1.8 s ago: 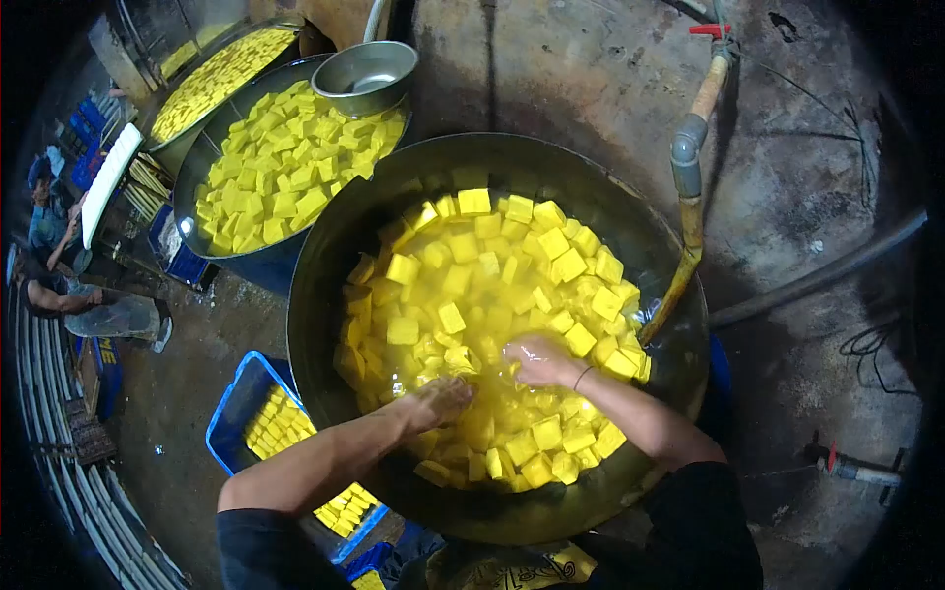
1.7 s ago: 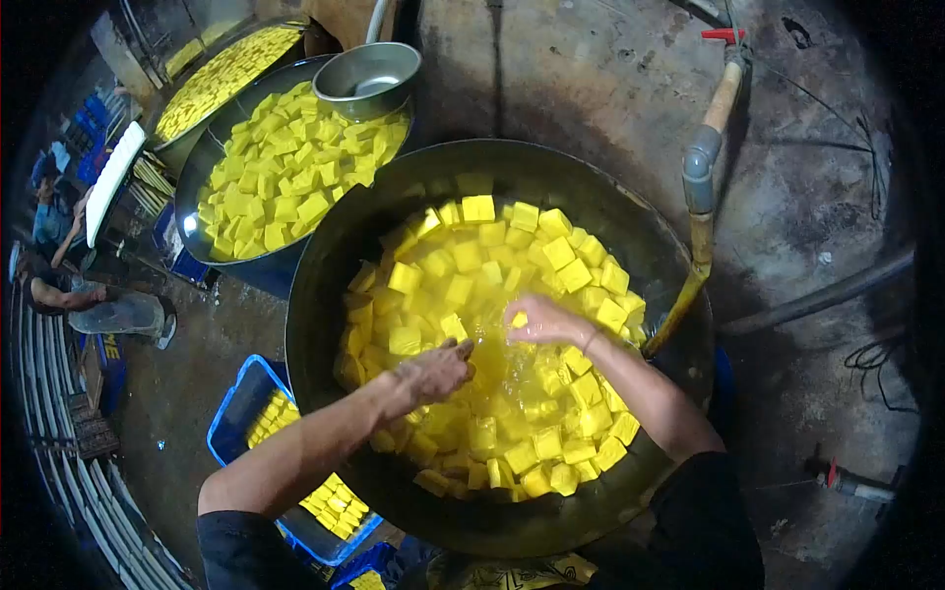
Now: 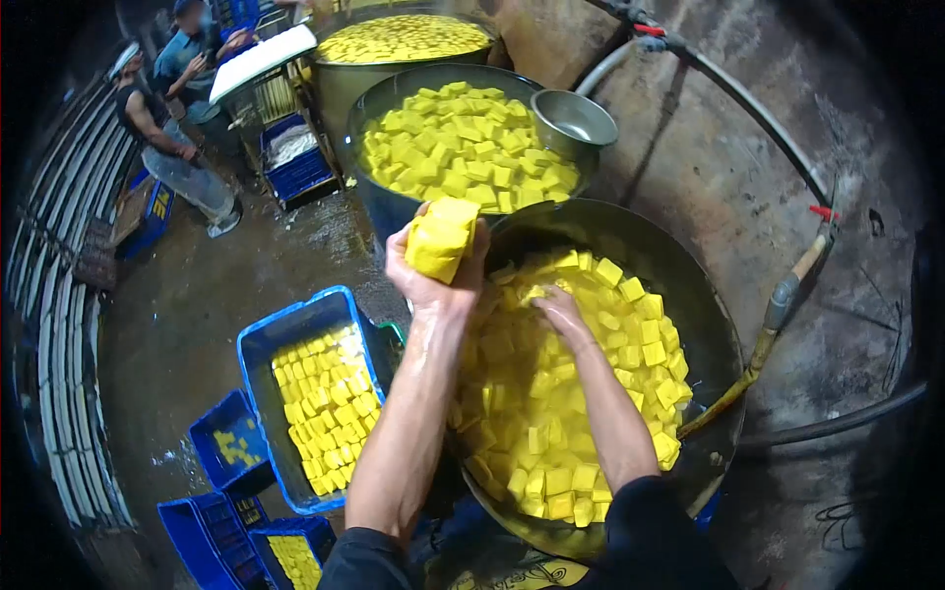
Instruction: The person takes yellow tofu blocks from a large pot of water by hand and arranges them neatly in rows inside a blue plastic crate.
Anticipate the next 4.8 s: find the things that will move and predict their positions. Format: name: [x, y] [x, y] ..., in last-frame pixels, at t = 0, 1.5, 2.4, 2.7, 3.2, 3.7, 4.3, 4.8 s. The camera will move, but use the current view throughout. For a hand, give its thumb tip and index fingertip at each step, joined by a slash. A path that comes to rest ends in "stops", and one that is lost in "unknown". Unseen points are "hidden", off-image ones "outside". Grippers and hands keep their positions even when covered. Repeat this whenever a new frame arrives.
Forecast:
stack of yellow tofu blocks: hidden hidden hidden hidden [583, 310] [593, 319] [403, 258] [333, 364]
left hand: [410, 223]/[429, 204] [302, 405]/[286, 395] [557, 382]/[559, 374] [568, 340]/[580, 329] [589, 320]/[592, 306] [582, 302]/[600, 298] [373, 242]/[397, 218] [323, 339]/[349, 322]
right hand: [537, 300]/[535, 284] [285, 370]/[295, 361] [590, 430]/[586, 416] [614, 344]/[617, 336] [615, 333]/[615, 318] [590, 312]/[597, 299] [503, 347]/[506, 329] [312, 378]/[321, 327]

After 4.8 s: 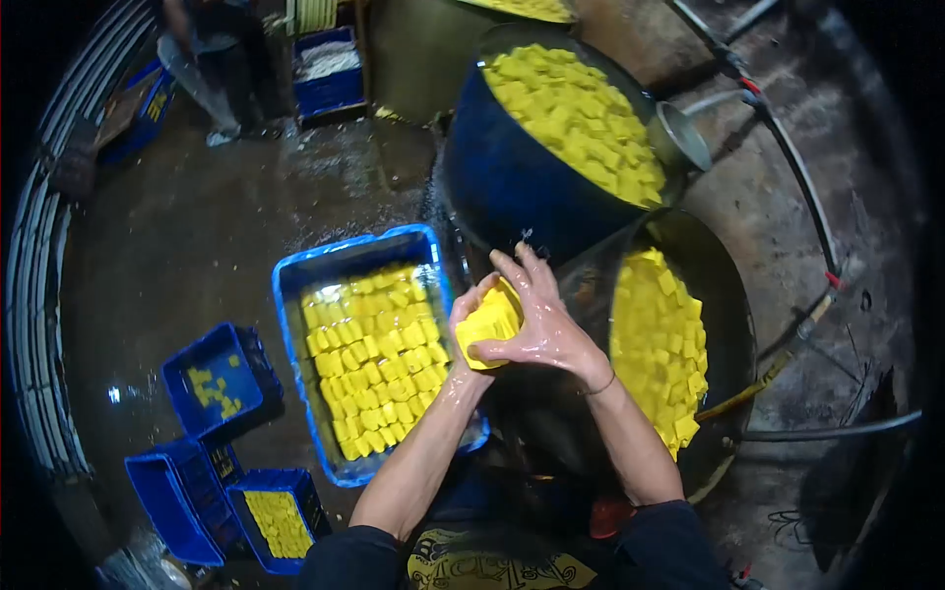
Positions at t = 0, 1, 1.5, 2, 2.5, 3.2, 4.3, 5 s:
stack of yellow tofu blocks: hidden hidden hidden hidden [652, 299] [676, 311] [418, 357] hidden
left hand: [462, 292]/[489, 276] [417, 328]/[406, 309] [615, 365]/[624, 362] [644, 311]/[648, 305] [649, 310]/[656, 298] [670, 291]/[680, 290] [381, 311]/[417, 301] [341, 338]/[317, 319]
right hand: [483, 343]/[496, 282] [448, 322]/[452, 297] [638, 386]/[642, 374] [673, 320]/[671, 319] [677, 318]/[674, 310] [690, 315]/[682, 304] [408, 373]/[403, 326] [324, 292]/[337, 289]

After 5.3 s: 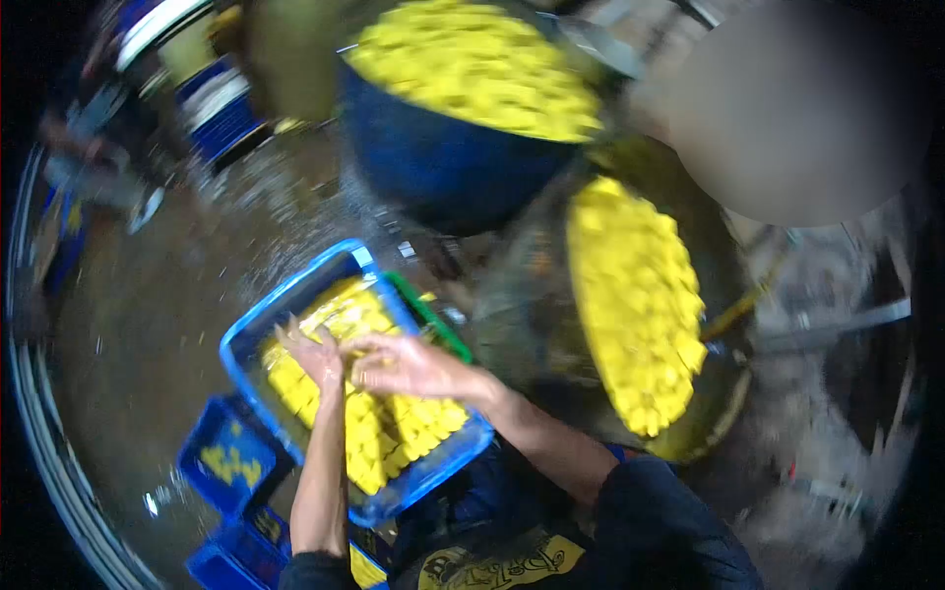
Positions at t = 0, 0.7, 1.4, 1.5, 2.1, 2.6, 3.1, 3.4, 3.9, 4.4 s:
stack of yellow tofu blocks: hidden hidden hidden [624, 258] [654, 254] [672, 177] [482, 316] [400, 385] [315, 313] hidden
left hand: [322, 331]/[294, 323] [583, 326]/[579, 324] [602, 274]/[608, 269] [620, 271]/[626, 261] [635, 240]/[643, 235] [654, 159]/[666, 144] [450, 304]/[461, 277] [350, 353]/[387, 322] [321, 335]/[313, 329] [332, 343]/[328, 317]
right hand: [370, 383]/[353, 350] [620, 343]/[615, 330] [639, 267]/[633, 256] [648, 269]/[644, 258] [663, 253]/[661, 238] [624, 323]/[619, 305] [558, 411]/[552, 362] [404, 417]/[371, 363] [308, 318]/[326, 289] [350, 317]/[348, 301]

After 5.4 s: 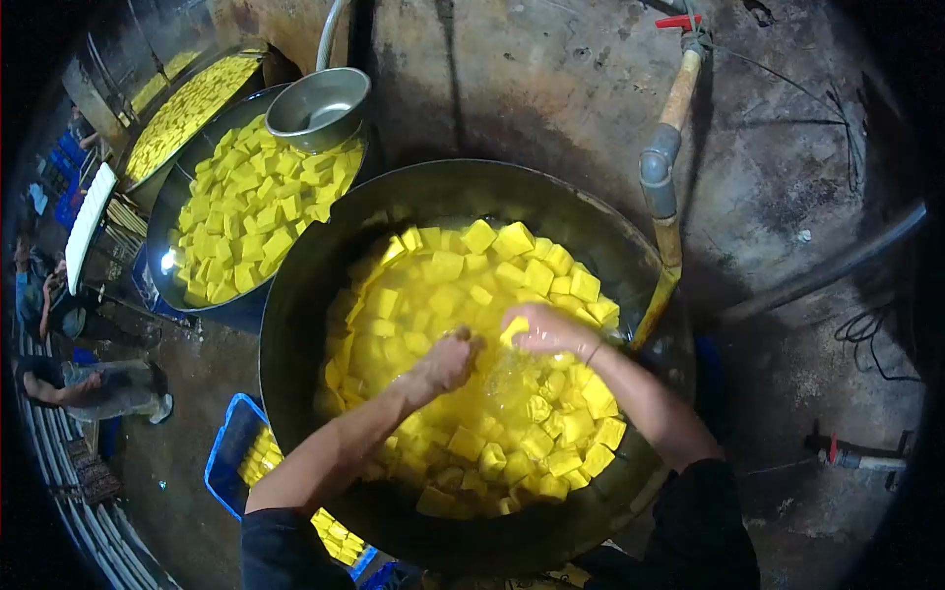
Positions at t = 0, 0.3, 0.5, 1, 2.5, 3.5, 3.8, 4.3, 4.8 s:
stack of yellow tofu blocks: hidden hidden hidden [459, 308] [239, 499] hidden hidden hidden hidden
left hand: [472, 362]/[476, 350] [475, 330]/[485, 315] [475, 327]/[482, 302] [433, 290]/[446, 277] [215, 482]/[223, 457] [243, 467]/[231, 468] [241, 425]/[226, 409] [434, 383]/[436, 377] [389, 324]/[394, 315]
right hand: [514, 339]/[507, 329] [477, 243]/[489, 231] [476, 250]/[482, 235] [452, 314]/[458, 294] [239, 518]/[218, 480] [222, 477]/[220, 460] [305, 484]/[302, 456] [497, 381]/[487, 360] [440, 272]/[439, 245]

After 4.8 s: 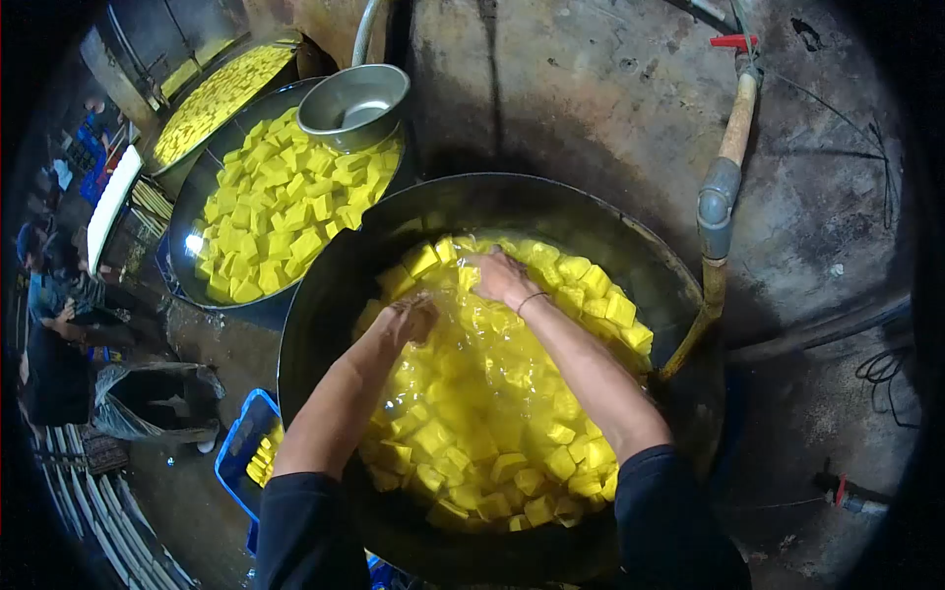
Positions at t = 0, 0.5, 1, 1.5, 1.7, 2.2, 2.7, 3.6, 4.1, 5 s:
stack of yellow tofu blocks: hidden [454, 312] [458, 341] [227, 381] [234, 432] [262, 494] [259, 426] hidden hidden hidden
left hand: [417, 335]/[423, 325] [451, 315]/[459, 304] [436, 320]/[452, 305] [198, 377]/[200, 355] [214, 428]/[211, 410] [236, 472]/[254, 447] [293, 451]/[285, 431] [405, 473]/[417, 460] [470, 430]/[480, 424] [475, 328]/[477, 305]
right hand: [473, 286]/[474, 257] [494, 316]/[495, 297] [453, 315]/[459, 295] [381, 408]/[377, 391] [293, 492]/[283, 459] [253, 513]/[241, 476] [253, 440]/[250, 416] [483, 455]/[472, 433] [525, 420]/[512, 412] [503, 340]/[506, 321]

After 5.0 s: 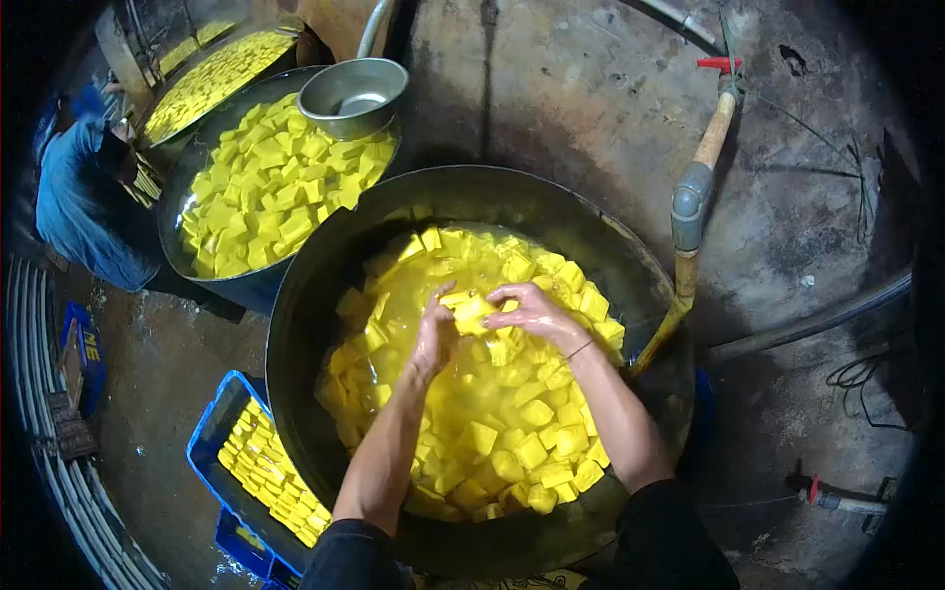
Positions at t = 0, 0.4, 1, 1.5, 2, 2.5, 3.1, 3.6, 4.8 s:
stack of yellow tofu blocks: [471, 310] [438, 319] [197, 408] [274, 538] [344, 514] hidden hidden hidden hidden
stack of yellow tofu blocks: hidden hidden hidden hidden hidden hidden hidden [423, 323] [258, 356]
left hand: [457, 314]/[459, 292] [417, 302]/[431, 283] [171, 408]/[167, 383] [250, 512]/[259, 489] [330, 506]/[344, 507] [448, 460]/[452, 441] [430, 379]/[437, 374] [418, 342]/[429, 322] [228, 361]/[220, 331]
right hand: [485, 323]/[487, 306] [424, 297]/[428, 284] [336, 388]/[332, 368] [274, 563]/[241, 521] [336, 523]/[343, 505] [489, 456]/[489, 435] [486, 348]/[488, 338] [475, 319]/[480, 300] [380, 391]/[375, 363]

